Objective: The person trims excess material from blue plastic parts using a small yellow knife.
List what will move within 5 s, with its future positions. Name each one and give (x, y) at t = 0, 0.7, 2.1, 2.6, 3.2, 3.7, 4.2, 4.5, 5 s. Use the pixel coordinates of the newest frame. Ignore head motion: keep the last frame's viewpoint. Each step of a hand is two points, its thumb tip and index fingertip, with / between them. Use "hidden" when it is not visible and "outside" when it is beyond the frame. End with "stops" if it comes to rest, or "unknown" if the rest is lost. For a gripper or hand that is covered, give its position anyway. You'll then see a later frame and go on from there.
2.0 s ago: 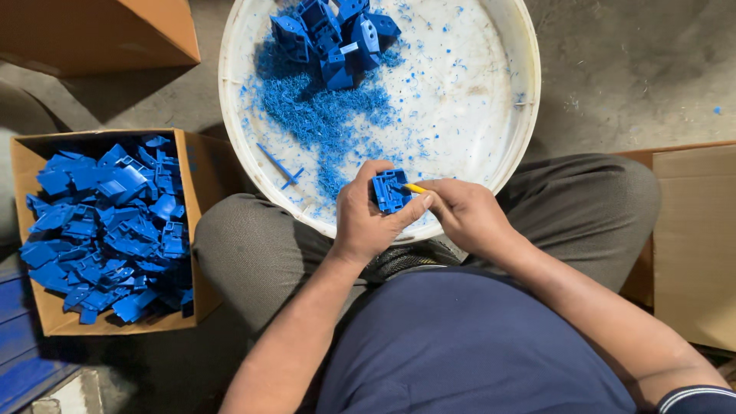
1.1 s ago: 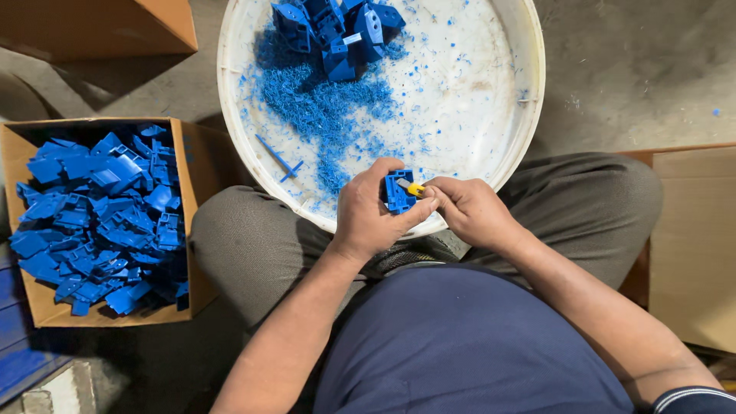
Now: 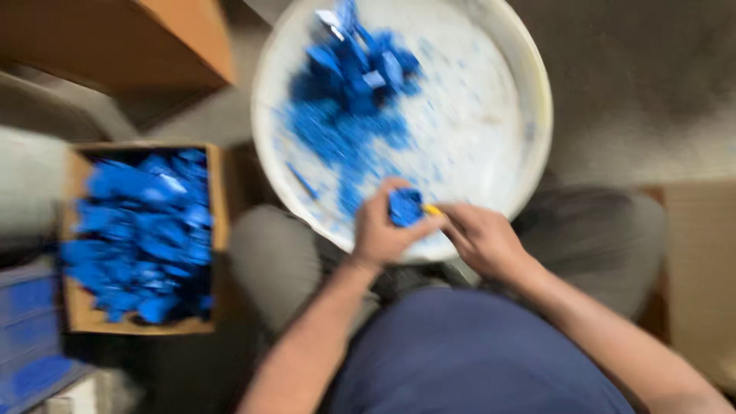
blue plastic housing: (405, 207) (414, 195) (412, 227) (414, 231) (412, 234) stops
small yellow knife: (431, 210) (475, 162) (435, 228) (434, 232) (433, 243) stops
left hand: (436, 223)/(408, 196) (434, 202)/(405, 186) (442, 252)/(423, 210) (437, 247)/(421, 214) (428, 253)/(425, 222) (426, 254)/(422, 225) (427, 258)/(425, 227) stops
right hand: (444, 226)/(438, 210) (480, 173)/(465, 173) (444, 236)/(436, 218) (440, 239)/(444, 238) (440, 250)/(437, 240) stops

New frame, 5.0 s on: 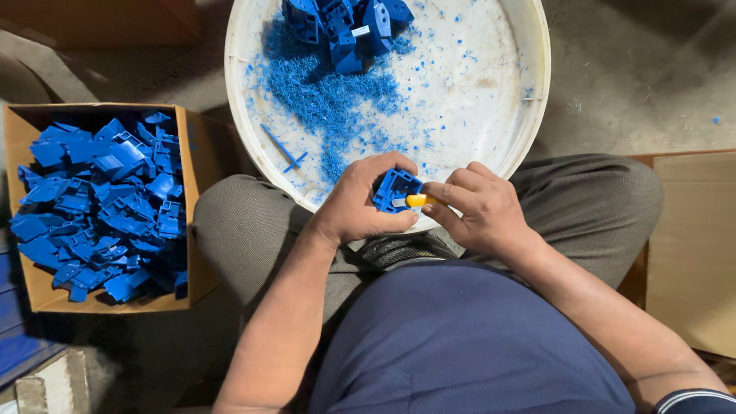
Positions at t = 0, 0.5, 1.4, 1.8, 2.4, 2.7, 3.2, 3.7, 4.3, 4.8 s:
blue plastic housing: (397, 191) (399, 186) (401, 188) (400, 186) (400, 183) (399, 184) (399, 184) (399, 183) (400, 183) (419, 212)
small yellow knife: (416, 200) (417, 193) (425, 198) (423, 192) (423, 190) (424, 189) (424, 189) (423, 189) (429, 192) (485, 165)
left hand: (413, 216)/(413, 181) (425, 209)/(417, 172) (422, 213)/(415, 171) (424, 211)/(414, 171) (432, 208)/(413, 167) (432, 208)/(413, 166) (433, 209)/(413, 167) (433, 206)/(413, 168) (427, 210)/(415, 169) (414, 235)/(419, 206)
right hand: (425, 208)/(425, 188) (429, 202)/(426, 184) (431, 202)/(427, 194) (430, 200)/(427, 186) (434, 198)/(430, 183) (434, 197)/(431, 183) (436, 197)/(433, 183) (434, 197)/(430, 182) (436, 193)/(439, 203) (497, 172)/(483, 174)

